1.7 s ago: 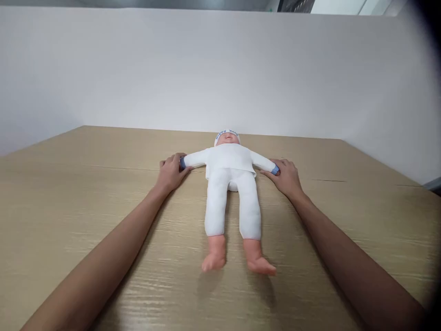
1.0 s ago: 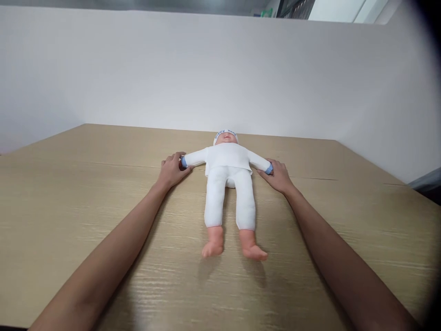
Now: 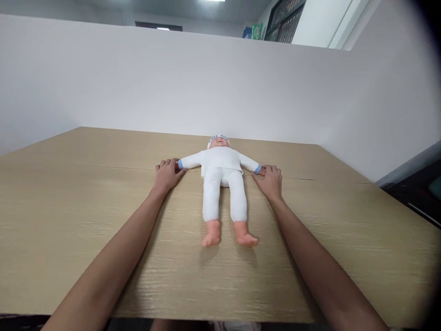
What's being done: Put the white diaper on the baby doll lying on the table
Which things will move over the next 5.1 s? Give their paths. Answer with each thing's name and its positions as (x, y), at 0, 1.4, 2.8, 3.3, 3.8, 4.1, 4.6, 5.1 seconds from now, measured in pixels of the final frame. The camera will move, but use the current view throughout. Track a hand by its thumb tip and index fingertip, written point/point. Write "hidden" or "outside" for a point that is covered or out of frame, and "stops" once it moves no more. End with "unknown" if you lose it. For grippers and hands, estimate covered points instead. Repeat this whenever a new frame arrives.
white diaper: hidden outside outside outside outside outside outside (228, 328)
left hand: (186, 169)/(179, 162) (184, 293)/(183, 257) unknown
right hand: (253, 173)/(262, 168) (277, 285)/(274, 266) unknown

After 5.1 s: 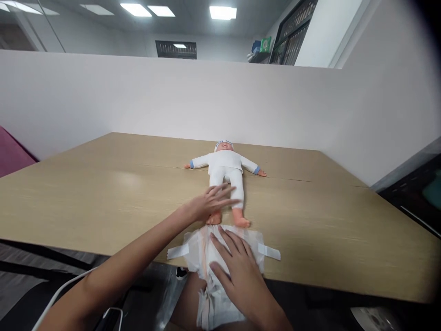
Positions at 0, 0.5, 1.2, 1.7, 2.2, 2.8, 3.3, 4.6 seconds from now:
white diaper: (222, 274) (220, 266) (219, 235) (219, 213) (219, 194) stops
left hand: (208, 212)/(238, 202) (228, 211)/(236, 212) (235, 168)/(238, 156) (229, 154)/(228, 144) (232, 162)/(233, 151) (210, 195)/(216, 183) (194, 203)/(211, 196) (208, 214)/(213, 196)
right hand: (213, 262)/(210, 235) (213, 263)/(211, 233) (208, 210)/(207, 195) unknown

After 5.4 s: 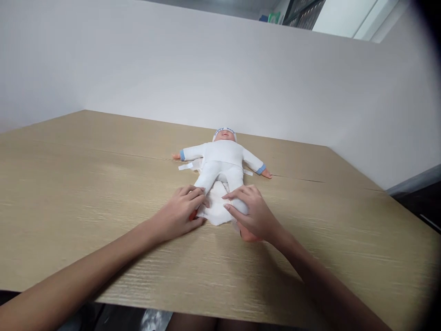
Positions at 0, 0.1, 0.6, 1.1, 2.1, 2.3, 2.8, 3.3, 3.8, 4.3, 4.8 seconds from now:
white diaper: (218, 200) (217, 199) (217, 199) (217, 199) (218, 198) (217, 193) (220, 168) (219, 174) (217, 182) (215, 186) (215, 187)
left hand: (202, 217)/(208, 208) (203, 216)/(207, 208) (204, 217)/(207, 210) (205, 217)/(207, 209) (201, 215)/(204, 210) (201, 203)/(202, 200) (214, 143)/(211, 146) (215, 153)/(211, 156) (209, 142)/(204, 142) (246, 176)/(240, 167) (244, 180)/(240, 165)
right hand: (227, 204)/(225, 200) (224, 203)/(222, 201) (219, 210)/(215, 203) (220, 207)/(219, 204) (235, 213)/(229, 210) (237, 205)/(233, 204) (236, 148)/(236, 152) (230, 153)/(229, 155) (249, 166)/(255, 166) (248, 185)/(253, 185) (255, 181)/(259, 190)

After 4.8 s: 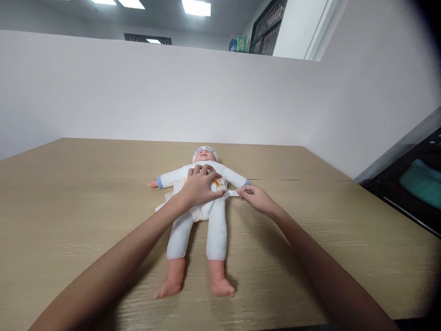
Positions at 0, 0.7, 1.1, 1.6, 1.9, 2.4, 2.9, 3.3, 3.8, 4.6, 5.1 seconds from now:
left hand: (225, 191)/(221, 177) (222, 189)/(220, 172) (227, 189)/(223, 182) (227, 196)/(222, 181) (226, 196)/(222, 179) (225, 196)/(220, 174) (199, 180)/(200, 171) (173, 201)/(166, 199) (164, 185)/(158, 196) (188, 183)/(188, 177) (188, 184)/(185, 180)
right hand: (236, 190)/(242, 197) (215, 177)/(221, 185) (229, 178)/(234, 187) (239, 184)/(243, 191) (221, 177)/(227, 185) (225, 193)/(218, 185) (221, 197)/(214, 182) (193, 182)/(201, 184) (188, 187)/(199, 185) (194, 179)/(199, 184) (200, 175)/(202, 171)

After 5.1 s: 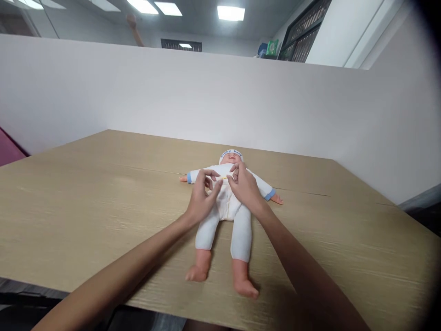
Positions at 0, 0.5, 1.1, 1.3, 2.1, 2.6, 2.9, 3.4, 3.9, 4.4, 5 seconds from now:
left hand: (221, 181)/(218, 177) (222, 222)/(214, 222) (224, 215)/(216, 211) (224, 214)/(215, 216) (221, 212)/(216, 214) (221, 211)/(214, 198) (223, 208)/(211, 194) (224, 208)/(216, 211) (223, 208)/(220, 210) stops
right hand: (229, 174)/(232, 170) (233, 224)/(234, 228) (232, 217)/(233, 215) (232, 220)/(232, 220) (231, 225)/(230, 218) (232, 221)/(237, 213) (238, 214)/(246, 209) (237, 213)/(244, 212) (237, 215)/(240, 214) (236, 215)/(239, 217) (236, 216)/(239, 219)

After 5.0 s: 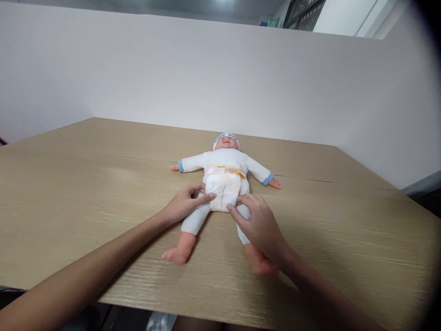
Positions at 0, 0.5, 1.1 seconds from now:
left hand: (215, 195)/(213, 196) (213, 188)/(212, 196) (193, 178)/(196, 182)
right hand: (231, 205)/(234, 208) (235, 199)/(236, 203) (259, 186)/(256, 192)

